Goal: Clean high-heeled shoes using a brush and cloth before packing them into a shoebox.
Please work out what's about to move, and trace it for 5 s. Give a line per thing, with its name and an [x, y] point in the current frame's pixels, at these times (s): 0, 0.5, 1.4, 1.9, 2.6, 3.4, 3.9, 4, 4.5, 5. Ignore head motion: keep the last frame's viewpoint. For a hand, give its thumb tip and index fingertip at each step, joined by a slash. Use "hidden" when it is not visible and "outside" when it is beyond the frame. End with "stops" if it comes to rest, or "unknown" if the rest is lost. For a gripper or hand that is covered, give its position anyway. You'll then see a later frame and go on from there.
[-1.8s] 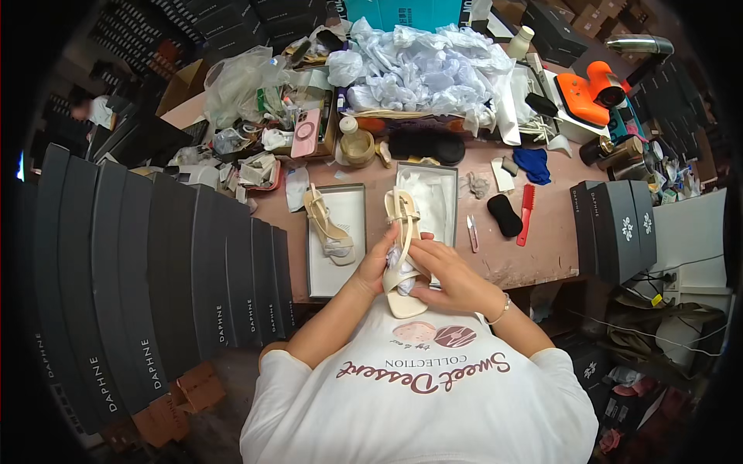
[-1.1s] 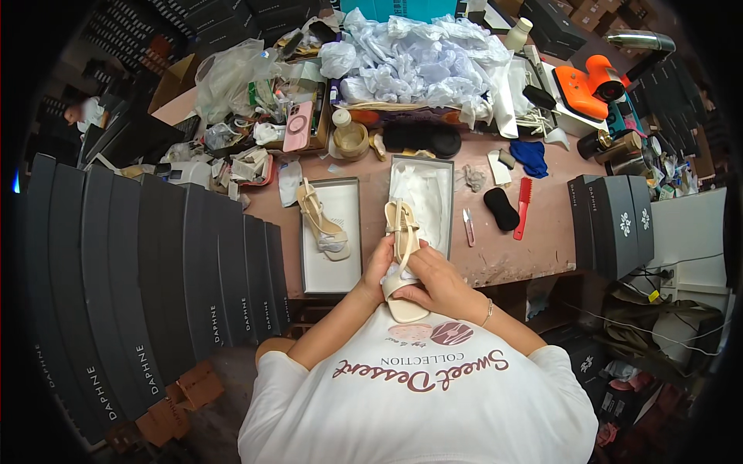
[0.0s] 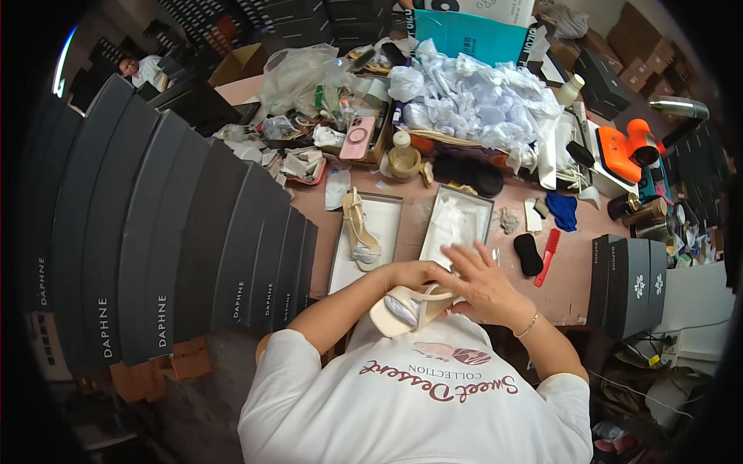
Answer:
cream high-heeled sandal: [416, 306] [465, 247] [475, 262] [453, 254] [430, 287] [425, 282] [425, 305] [430, 305] [420, 306] [422, 299]
cream high-heeled sandal: [359, 230] [363, 233] [389, 248] [382, 240] stops
red brush: [547, 256] [547, 256] [547, 256] [547, 256] [549, 255] [565, 272] [444, 307] [536, 251] [443, 257] [449, 301]
left hand: [448, 278]/[453, 286] [370, 226]/[341, 210] [369, 218]/[382, 199] [365, 237]/[351, 218] [446, 245]/[458, 254] [434, 237]/[454, 241] [438, 257]/[459, 257] [432, 263]/[455, 263] [421, 256]/[446, 256] [426, 255]/[450, 259]
right hand: [456, 302]/[434, 266] [464, 273]/[456, 265] [484, 280]/[461, 266] [459, 271]/[439, 261] [545, 266]/[552, 266] [563, 273]/[563, 276] [462, 321]/[450, 304] [496, 280]/[498, 258] [452, 282]/[449, 255] [463, 324]/[457, 298]

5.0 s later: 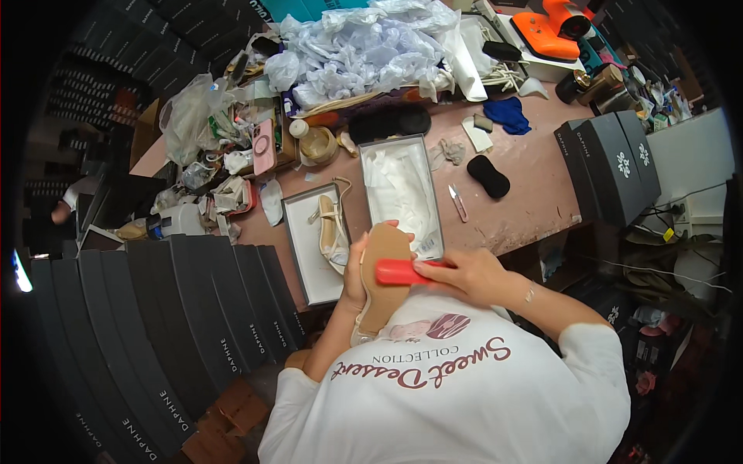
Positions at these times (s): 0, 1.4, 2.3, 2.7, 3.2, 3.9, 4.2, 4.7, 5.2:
cream high-heeled sandal: [382, 282] [383, 268] [378, 247] [385, 262] [384, 259] [363, 248] [335, 241] [347, 250] [350, 253]
red brush: [409, 273] [456, 194] [438, 204] stops
small grey cloth: [448, 153] [448, 153] [451, 157] [398, 202] [409, 219] [328, 142] [303, 127] [305, 131] [376, 123]
clear plastic bottle with white cap: [308, 138] [308, 138] [308, 138] [308, 138] [308, 138] [308, 138] [305, 140] [308, 144] [343, 116]
left hand: [363, 238]/[393, 227] [358, 220]/[393, 213] [349, 210]/[381, 190] [365, 214]/[411, 222] [371, 211]/[403, 203] [334, 215]/[364, 201] [305, 213]/[330, 196] [317, 224]/[341, 206] [320, 222]/[345, 204]
right hand: [435, 288]/[415, 267] [457, 211]/[460, 195] [454, 169]/[459, 164] [395, 202]/[402, 199] [421, 226]/[412, 214] [326, 132]/[328, 133] [300, 128]/[296, 122] [315, 139]/[301, 121] [377, 96]/[381, 83]

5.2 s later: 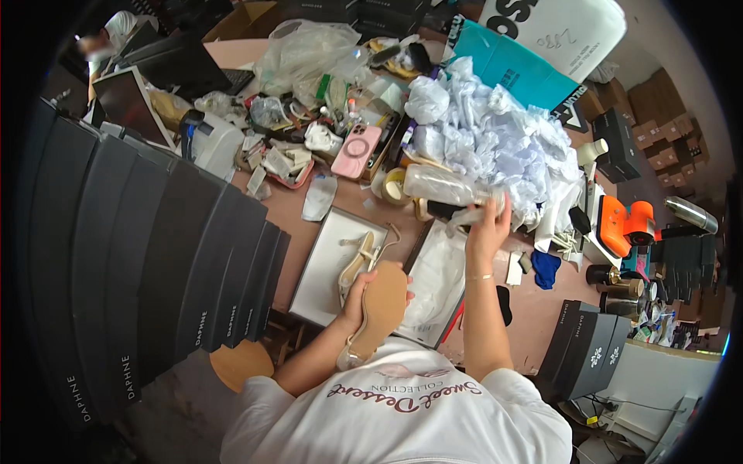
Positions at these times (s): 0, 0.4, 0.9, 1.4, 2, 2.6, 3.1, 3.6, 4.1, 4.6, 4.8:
cream high-heeled sandal: [378, 311] [366, 307] [391, 324] [396, 344] [396, 349] [402, 352] [402, 349] [402, 343] [402, 346] [395, 346] [393, 348]
small grey cloth: [468, 216] [410, 157] [409, 331] [411, 349] [400, 354] [415, 330] [427, 310] [421, 295] [455, 321] [414, 354] [409, 356]
clear plastic bottle with white cap: [447, 187] [400, 179] [404, 183] stops
left hand: [374, 269]/[400, 265] [350, 266]/[380, 257] [380, 283]/[408, 271] [392, 304]/[422, 296] [401, 307]/[431, 303] [405, 312]/[434, 306] [400, 305]/[432, 307] [397, 303]/[430, 304] [398, 307]/[429, 297] [393, 306]/[423, 296] [391, 309]/[420, 298]
right hand: [489, 199]/[496, 189] [406, 181]/[404, 163] [413, 339]/[414, 332] [416, 356]/[420, 354] [406, 368]/[407, 363] [421, 376]/[417, 370] [434, 324]/[436, 318] [424, 319]/[428, 313] [461, 330]/[464, 323] [414, 367]/[419, 360] [412, 364]/[419, 359]

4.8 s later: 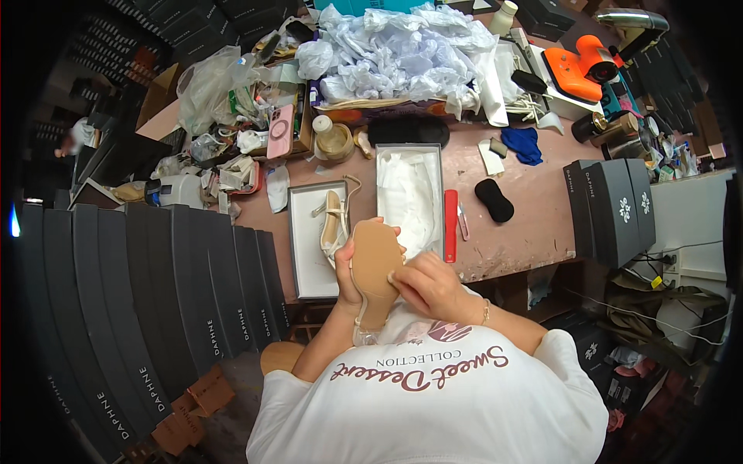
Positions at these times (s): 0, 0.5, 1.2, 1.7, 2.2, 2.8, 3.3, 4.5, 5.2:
cream high-heeled sandal: [374, 276] [336, 238] [376, 260] [376, 248] [336, 222] [332, 231] [356, 251] [370, 271] [372, 275]
small grey cloth: [394, 277] [413, 268] [421, 275] [413, 179] [337, 132] [357, 131] [403, 151] [379, 242] [384, 289]
clear plastic bottle with white cap: [327, 133] [327, 133] [327, 133] [327, 133] [323, 132] [342, 124] [384, 125] [325, 133] [325, 133]
left hand: [346, 237]/[380, 217] [291, 202]/[317, 180] [344, 216]/[376, 199] [349, 208]/[389, 196] [303, 195]/[334, 177] [302, 211]/[333, 178] [333, 218]/[357, 193] [343, 235]/[363, 209] [349, 241]/[376, 216]
right hand: [398, 284]/[397, 274] [414, 270]/[416, 264] [423, 273]/[424, 271] [417, 170]/[415, 170] [331, 121]/[323, 113] [365, 115]/[366, 88] [422, 128]/[414, 127] [389, 244]/[381, 234] [392, 298]/[389, 293]

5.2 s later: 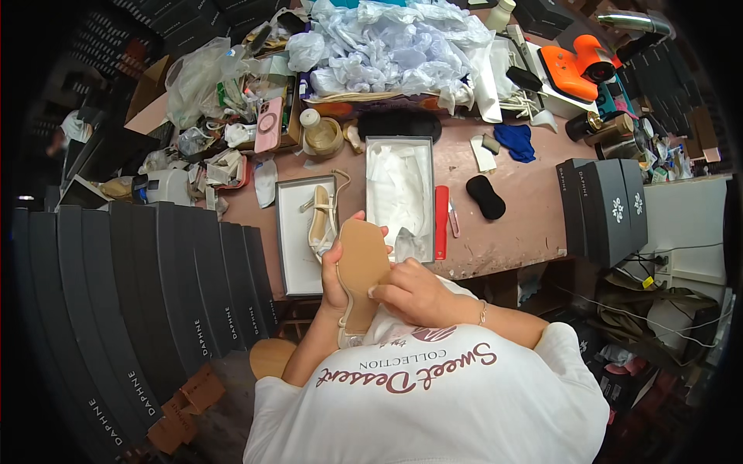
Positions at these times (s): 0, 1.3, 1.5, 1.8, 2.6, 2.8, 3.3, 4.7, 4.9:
small grey cloth: [374, 291] [389, 260] [372, 265] [370, 248] [370, 236] [384, 218] [371, 265] [375, 277] [372, 265]
left hand: [338, 242]/[365, 215] [325, 235]/[355, 210] [320, 235]/[351, 210] [327, 237]/[355, 214] [331, 237]/[361, 214] [323, 235]/[357, 211] [325, 235]/[359, 214] [318, 243]/[345, 218] [317, 240]/[345, 213]
right hand: [382, 300]/[379, 295] [396, 262]/[395, 254] [380, 279]/[379, 266] [377, 254]/[376, 243] [378, 234]/[376, 228] [396, 225]/[396, 221] [390, 276]/[378, 267] [381, 290]/[375, 282] [382, 283]/[376, 273]

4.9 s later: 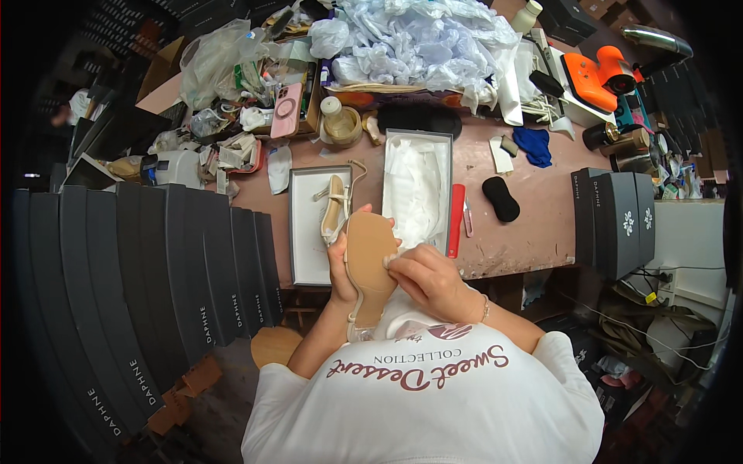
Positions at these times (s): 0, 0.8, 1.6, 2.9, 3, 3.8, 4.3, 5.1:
cream high-heeled sandal: [370, 271] [371, 267] [366, 196] [366, 196] [366, 196] [366, 196] [366, 196] hidden
cream high-heeled sandal: [334, 210] [334, 210] [336, 221] [324, 249] [324, 248] [327, 225] [392, 273] [371, 221]
small grey cloth: [390, 262] [381, 273] [428, 231] [391, 282] [390, 282] [389, 246] [406, 240] [431, 231]
left hand: [334, 233]/[365, 207] [342, 228]/[373, 206] [335, 203]/[316, 186] [310, 210]/[349, 196] [309, 209]/[348, 195] [287, 201]/[312, 170] [380, 271]/[420, 257] [377, 222]/[377, 194]
right hand: [398, 281]/[394, 271] [392, 293]/[383, 285] [430, 238]/[428, 231] [396, 290]/[393, 283] [398, 290]/[395, 282] [392, 238]/[381, 239] [391, 216]/[391, 212] [434, 230]/[427, 222]

